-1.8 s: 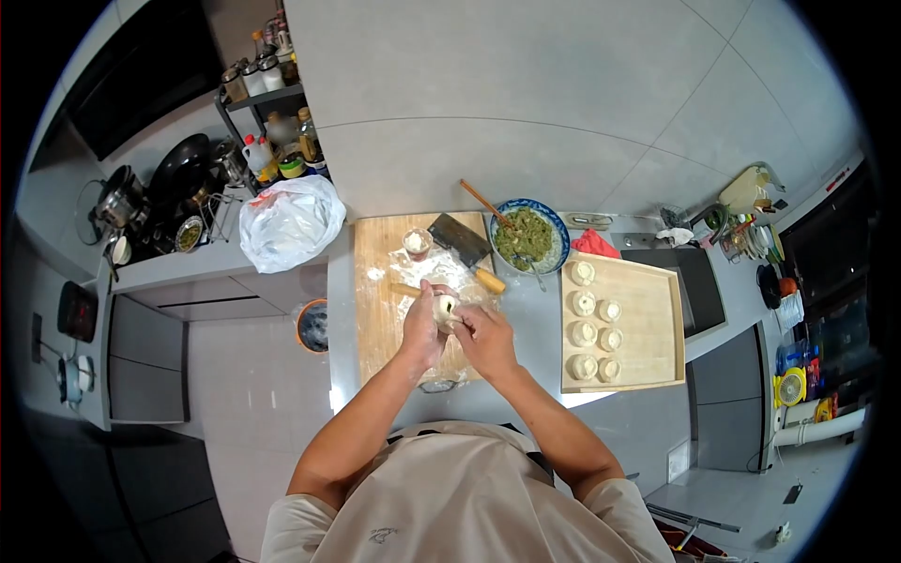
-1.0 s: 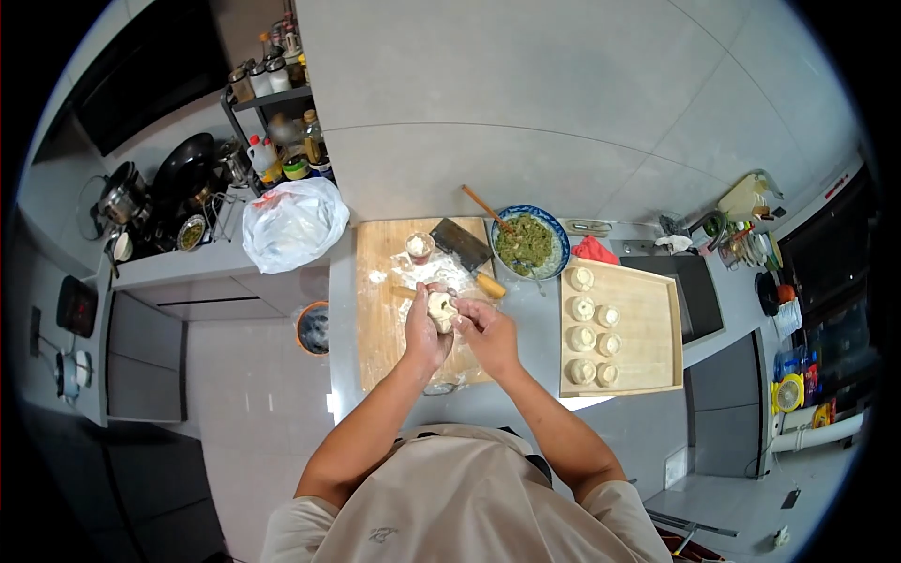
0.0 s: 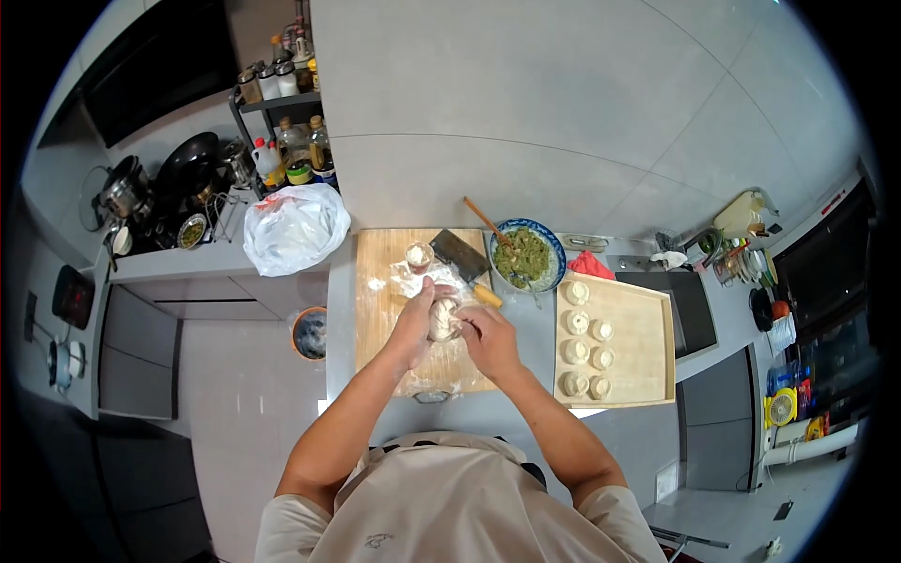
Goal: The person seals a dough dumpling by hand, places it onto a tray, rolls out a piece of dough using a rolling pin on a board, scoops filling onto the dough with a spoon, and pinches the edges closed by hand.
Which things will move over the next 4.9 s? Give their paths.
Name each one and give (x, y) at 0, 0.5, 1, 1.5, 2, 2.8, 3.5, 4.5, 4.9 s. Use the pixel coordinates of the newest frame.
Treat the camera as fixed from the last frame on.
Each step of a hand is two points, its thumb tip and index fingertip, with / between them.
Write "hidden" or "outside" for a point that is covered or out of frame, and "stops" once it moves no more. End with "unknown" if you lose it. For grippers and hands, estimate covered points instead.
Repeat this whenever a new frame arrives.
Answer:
pleated dough dumpling: (443, 320) (445, 316) (440, 316) (437, 320) (433, 314) (444, 332) (445, 339) (433, 318) (438, 318)
left hand: (434, 283)/(456, 303) (434, 286)/(445, 298) (427, 283)/(442, 300) (430, 288)/(441, 299) (411, 280)/(435, 289) (447, 298)/(454, 302) (442, 296)/(459, 307) (417, 289)/(433, 294) (423, 287)/(439, 295)
right hand: (459, 327)/(458, 315) (457, 327)/(454, 313) (456, 329)/(454, 312) (452, 326)/(450, 318) (452, 322)/(454, 310) (459, 331)/(451, 322) (456, 337)/(447, 331) (451, 337)/(450, 324) (449, 338)/(447, 322)

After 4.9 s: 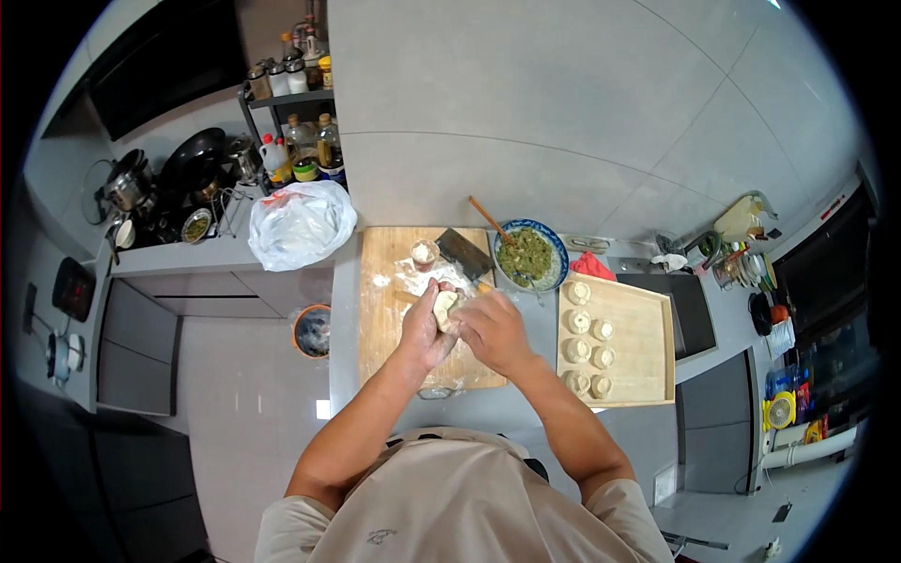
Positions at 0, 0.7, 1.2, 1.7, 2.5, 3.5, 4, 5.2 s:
left hand: (432, 279)/(447, 288) (435, 277)/(451, 284) (423, 271)/(443, 259) (424, 274)/(439, 273) (436, 275)/(447, 279) (437, 276)/(456, 289) (430, 271)/(457, 292) (409, 277)/(438, 282)
right hand: (457, 329)/(455, 313) (463, 328)/(464, 315) (466, 313)/(470, 306) (467, 305)/(472, 295) (467, 309)/(465, 300) (467, 316)/(464, 305) (469, 317)/(459, 307) (457, 323)/(457, 309)

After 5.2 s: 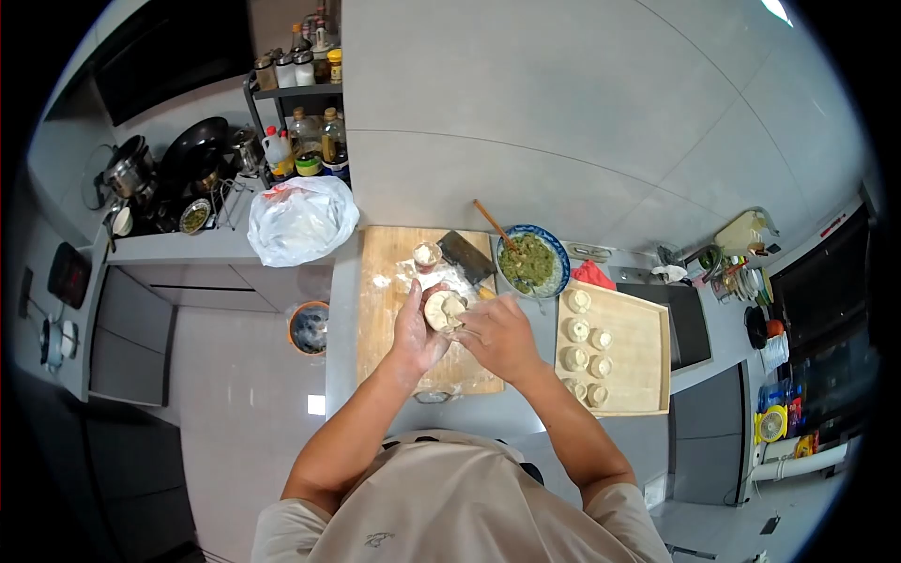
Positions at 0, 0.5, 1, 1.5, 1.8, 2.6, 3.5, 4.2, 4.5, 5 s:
pleated dough dumpling: (445, 311) (444, 310) (446, 313) (444, 313) (443, 308) (409, 322) (392, 265) (405, 282) (408, 297) (415, 309)
left hand: (413, 281)/(443, 288) (416, 280)/(445, 287) (424, 281)/(447, 286) (427, 283)/(452, 287) (428, 280)/(447, 285) (390, 307)/(405, 304) (374, 256)/(387, 249) (391, 269)/(406, 262) (392, 278)/(405, 274) (397, 287)/(414, 286)
right hand: (462, 331)/(463, 317) (465, 330)/(464, 317) (463, 326)/(459, 313) (471, 329)/(459, 323) (470, 323)/(462, 315) (446, 325)/(448, 320) (427, 248)/(429, 254) (418, 278)/(410, 273) (426, 293)/(427, 284) (430, 305)/(444, 287)

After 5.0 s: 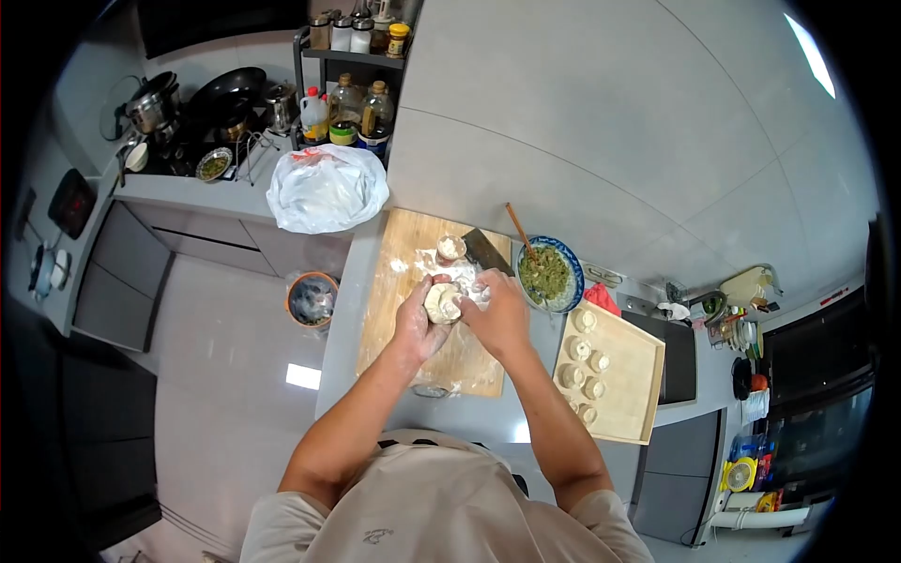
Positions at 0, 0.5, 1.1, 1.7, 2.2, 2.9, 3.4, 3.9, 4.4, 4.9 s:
pleated dough dumpling: (443, 303) (448, 305) (444, 306) (442, 307) (448, 309) (455, 310) (459, 311) (459, 317) (452, 303) (451, 300)
left hand: (427, 277)/(445, 280) (430, 280)/(447, 282) (430, 281)/(447, 281) (431, 281)/(438, 282) (435, 284)/(443, 286) (436, 274)/(448, 286) (445, 275)/(455, 281) (452, 281)/(463, 291) (420, 276)/(452, 282) (420, 273)/(448, 277)
right hand: (462, 302)/(478, 286) (473, 313)/(473, 296) (471, 336)/(460, 318) (480, 325)/(484, 316) (470, 322)/(475, 313) (478, 314)/(479, 302) (482, 313)/(481, 300) (480, 315)/(474, 305) (467, 316)/(472, 309) (469, 320)/(472, 312)

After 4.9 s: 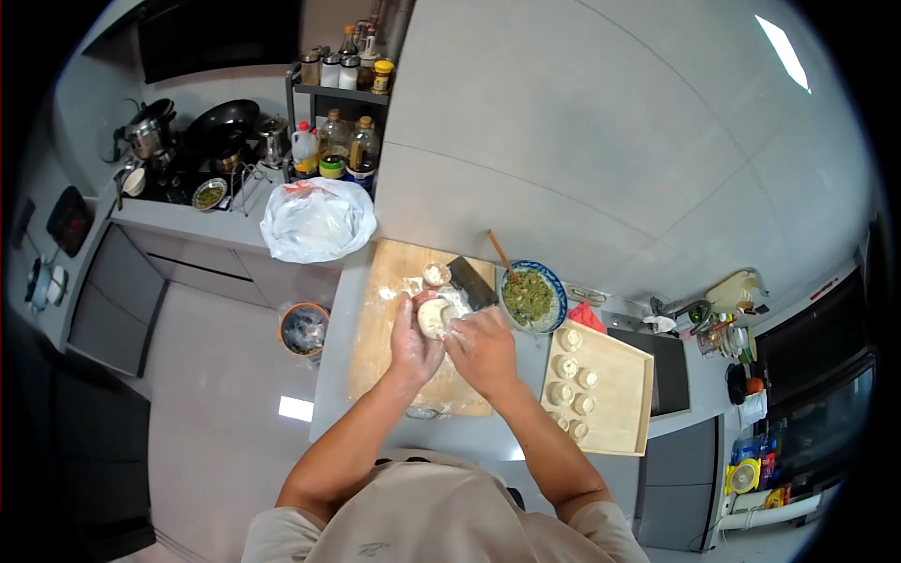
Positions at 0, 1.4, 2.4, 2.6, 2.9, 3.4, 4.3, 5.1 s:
pleated dough dumpling: (435, 318) (439, 327) (433, 326) (435, 326) (419, 329) (415, 290) (410, 276) (414, 305)
left hand: (405, 295)/(431, 297) (421, 303)/(442, 303) (423, 302)/(436, 302) (425, 302)/(434, 302) (409, 309)/(416, 309) (403, 277)/(410, 273) (398, 268)/(406, 265) (404, 285)/(417, 280)
right hand: (451, 335)/(454, 327) (459, 345)/(452, 338) (470, 340)/(466, 328) (457, 348)/(452, 335) (464, 330)/(465, 321) (448, 274)/(448, 276) (429, 271)/(430, 268) (433, 310)/(436, 305)

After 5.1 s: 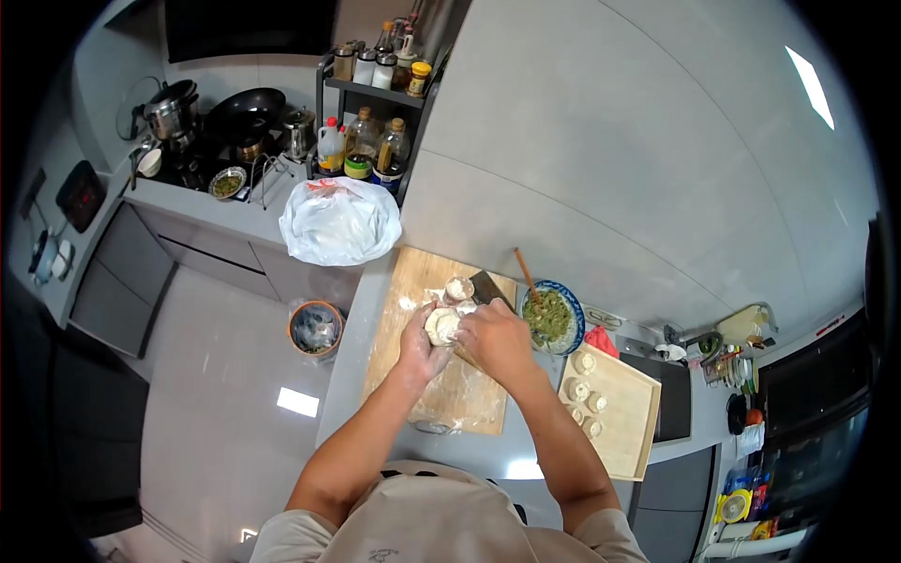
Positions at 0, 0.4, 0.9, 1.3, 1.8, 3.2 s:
pleated dough dumpling: (442, 327) (445, 341) (447, 354) (446, 375) (488, 345) (437, 329)
left hand: (432, 303)/(446, 300) (434, 316)/(446, 315) (434, 329)/(445, 329) (425, 342)/(458, 354) (452, 322)/(462, 329) (422, 360)/(429, 342)
right hand: (464, 335)/(467, 329) (466, 346)/(483, 332) (467, 360)/(482, 349) (464, 402)/(456, 373) (484, 359)/(489, 332) (446, 340)/(438, 319)

